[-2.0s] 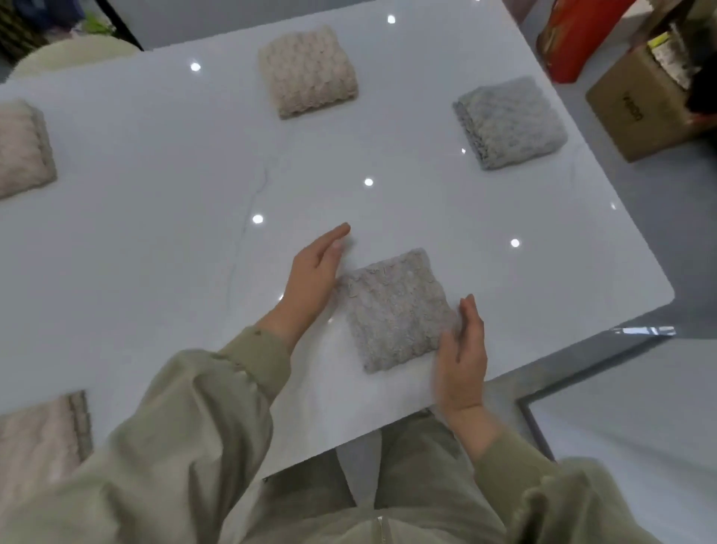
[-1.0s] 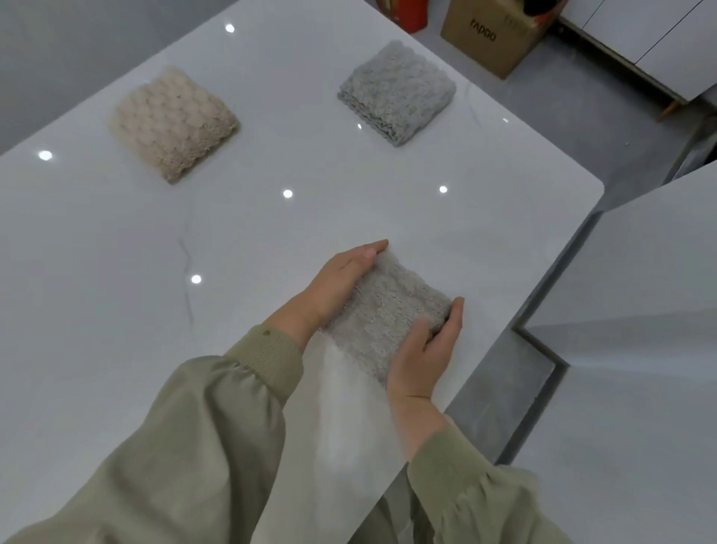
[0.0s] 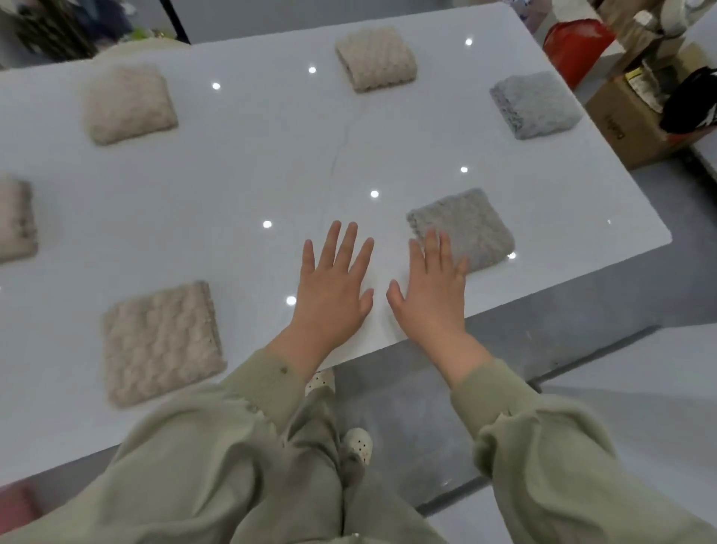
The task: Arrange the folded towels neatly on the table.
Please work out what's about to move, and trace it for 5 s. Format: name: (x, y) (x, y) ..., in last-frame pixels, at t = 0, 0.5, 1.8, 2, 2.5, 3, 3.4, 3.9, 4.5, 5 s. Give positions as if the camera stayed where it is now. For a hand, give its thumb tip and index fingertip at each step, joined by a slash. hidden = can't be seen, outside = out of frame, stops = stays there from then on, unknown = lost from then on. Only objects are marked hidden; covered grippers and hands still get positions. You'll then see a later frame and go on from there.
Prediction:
folded beige towel: (162, 342) (162, 342) (178, 333) (176, 334) (179, 336) (179, 336) (179, 335) (182, 340) (194, 340) (209, 338)
left hand: (372, 282)/(368, 232) (158, 324)/(130, 272) (122, 328)/(105, 300) (106, 337)/(93, 311) (91, 335)/(82, 302) (144, 263)/(173, 257) (172, 278)/(204, 270) (175, 290)/(207, 279) (186, 296)/(217, 281) (195, 285)/(226, 273)
right hand: (395, 276)/(417, 235) (209, 318)/(231, 271) (187, 309)/(197, 279) (207, 313)/(219, 285) (245, 327)/(255, 299) (209, 387)/(244, 377) (171, 357)/(225, 361) (181, 361)/(221, 366) (195, 355)/(234, 362) (215, 365)/(252, 374)

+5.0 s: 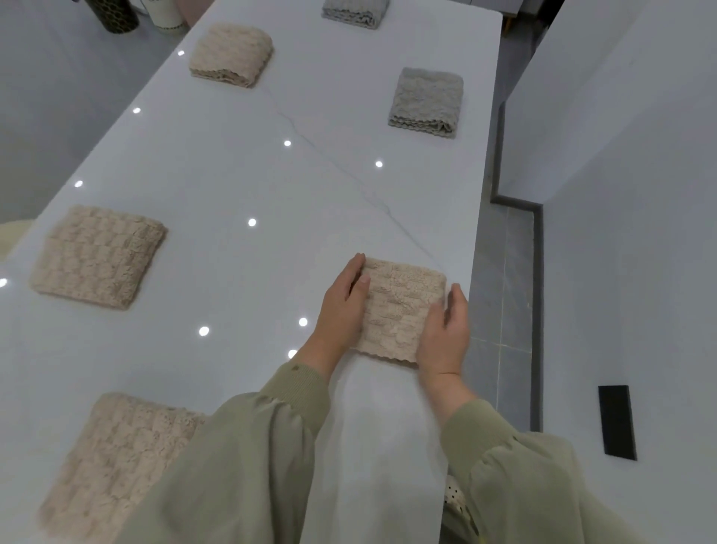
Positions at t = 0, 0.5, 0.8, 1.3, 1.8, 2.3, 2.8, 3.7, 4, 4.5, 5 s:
folded beige towel: (115, 462) (115, 462) (115, 462) (115, 462) (115, 462) (115, 462) (115, 462) (155, 494) stops
left hand: (365, 275)/(362, 256) (374, 270)/(370, 254) (366, 274)/(363, 255) (379, 324)/(373, 282) (326, 459)/(320, 398) (176, 478)/(182, 419) (76, 448)/(86, 398) (87, 507)/(112, 438) (89, 478)/(99, 424) (95, 443)/(105, 396) (176, 410)/(206, 409)
right hand: (437, 301)/(456, 283) (433, 294)/(451, 275) (442, 298)/(460, 281) (442, 331)/(465, 307) (385, 441)/(412, 389) (261, 475)/(294, 421) (180, 466)/(223, 429) (159, 516)/(205, 471) (181, 508)/(229, 467) (209, 490)/(251, 450) outside/(248, 536)

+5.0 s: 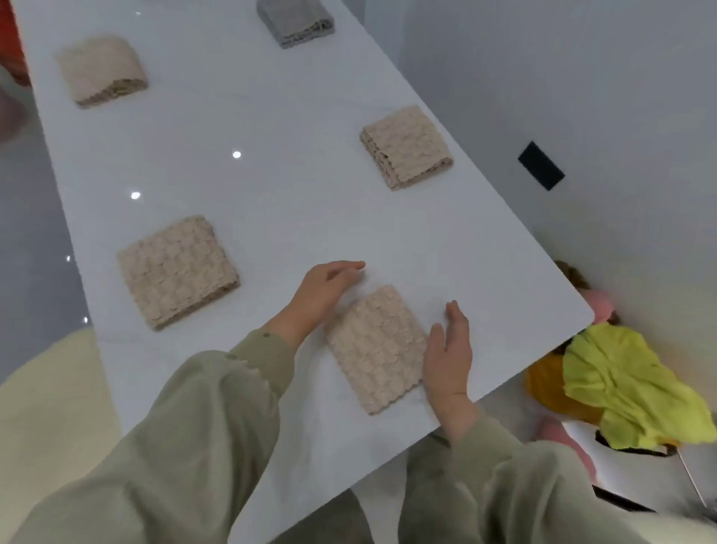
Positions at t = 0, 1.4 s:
left hand: (358, 271)/(369, 263) (378, 282)/(393, 275)
right hand: (439, 325)/(451, 303) (418, 364)/(454, 352)

